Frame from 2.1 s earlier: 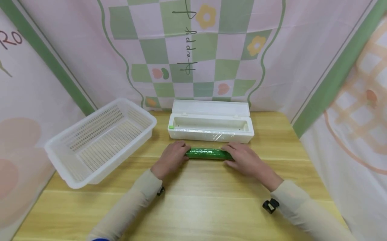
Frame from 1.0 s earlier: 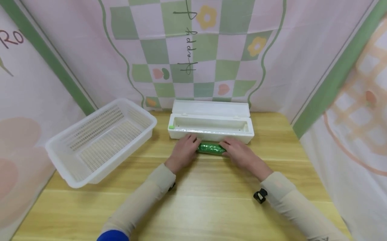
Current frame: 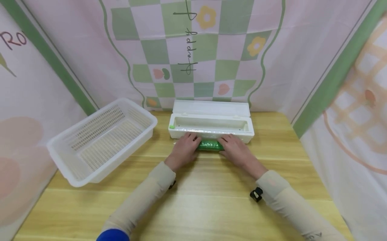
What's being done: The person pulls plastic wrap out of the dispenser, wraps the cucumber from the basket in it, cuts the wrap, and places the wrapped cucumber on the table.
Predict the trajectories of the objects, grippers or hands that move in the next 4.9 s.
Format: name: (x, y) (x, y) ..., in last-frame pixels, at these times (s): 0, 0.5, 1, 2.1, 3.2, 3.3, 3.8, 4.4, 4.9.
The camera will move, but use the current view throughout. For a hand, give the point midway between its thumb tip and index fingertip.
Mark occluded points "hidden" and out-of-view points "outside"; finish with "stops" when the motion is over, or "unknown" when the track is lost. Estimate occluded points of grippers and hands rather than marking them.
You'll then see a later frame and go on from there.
green cucumber: (210, 145) (211, 146) (211, 143) (211, 133) (213, 132) (212, 134) (211, 158) stops
clear plastic wrap: (210, 137) (210, 137) (210, 135) (210, 129) (211, 127) (209, 126) (211, 144) stops
left hand: (206, 145) (204, 142) (206, 142) (201, 131) (199, 134) (199, 137) (199, 158) stops
right hand: (226, 146) (228, 147) (232, 144) (236, 133) (242, 135) (239, 138) (236, 160) (232, 159) (231, 156)

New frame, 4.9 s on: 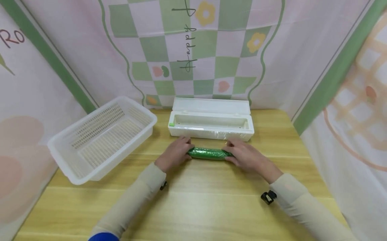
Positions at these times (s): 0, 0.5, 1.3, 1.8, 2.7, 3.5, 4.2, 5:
green cucumber: (210, 154) (208, 151) (212, 148) (199, 143) stops
clear plastic wrap: (210, 141) (208, 139) (211, 139) (192, 136) stops
left hand: (200, 154) (200, 148) (187, 134) (181, 129) (184, 122) stops
right hand: (231, 154) (233, 150) (233, 146) (219, 137) (186, 122) (179, 125) (184, 125) (185, 125)

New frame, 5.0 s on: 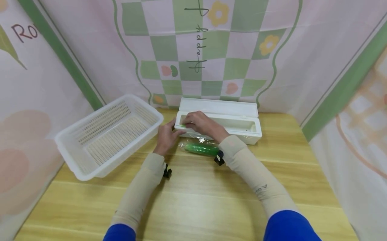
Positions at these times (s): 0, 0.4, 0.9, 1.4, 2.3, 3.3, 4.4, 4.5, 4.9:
green cucumber: (209, 151) (209, 151) (209, 151) (209, 151) (209, 151) (226, 162) (227, 159) (226, 160) (231, 162)
clear plastic wrap: (204, 142) (204, 142) (204, 142) (204, 142) (204, 142) (222, 151) (225, 149) stops
small green slide cutter: (183, 127) (193, 127) (207, 128) (220, 129) (246, 132) (259, 134) stops
right hand: (192, 126) (201, 127) (215, 129) (229, 130) (254, 132) (243, 151) (242, 155) (243, 156) (247, 158)

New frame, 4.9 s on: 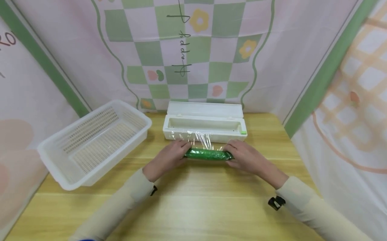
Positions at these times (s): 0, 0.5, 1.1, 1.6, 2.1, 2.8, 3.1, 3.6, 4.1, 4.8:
green cucumber: (208, 155) (209, 154) (207, 165) (206, 168) (208, 166) (206, 162) (205, 160) (205, 158) (205, 155) (205, 151)
clear plastic wrap: (205, 143) (207, 146) (203, 152) (206, 158) (207, 158) (205, 156) (206, 156) (205, 155) (205, 154) (205, 151)
left hand: (197, 153) (196, 150) (195, 162) (195, 167) (200, 168) (200, 161) (201, 162) (201, 158) (201, 155) (201, 149)
right hand: (233, 156) (235, 155) (232, 167) (229, 169) (228, 167) (223, 163) (223, 161) (220, 158) (221, 156) (220, 151)

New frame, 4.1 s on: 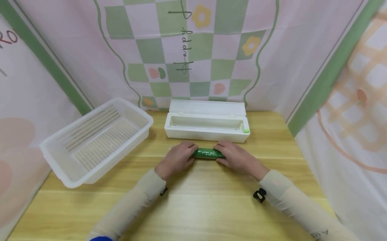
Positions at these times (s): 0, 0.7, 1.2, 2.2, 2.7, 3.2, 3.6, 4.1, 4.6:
right hand: (223, 155) (222, 150) (222, 151) (224, 156) (223, 156) (230, 159) (230, 162) (230, 156) (231, 155)

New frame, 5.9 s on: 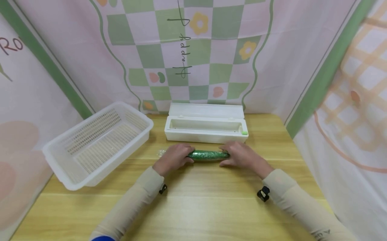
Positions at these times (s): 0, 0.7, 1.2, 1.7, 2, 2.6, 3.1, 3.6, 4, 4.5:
left hand: (201, 159) (206, 155) (187, 154) (187, 155) (186, 153) (185, 151) (181, 144) (188, 150) (187, 156) (185, 156)
right hand: (227, 157) (218, 156) (224, 158) (226, 158) (225, 156) (224, 155) (226, 155) (227, 156) (225, 157) (222, 158)

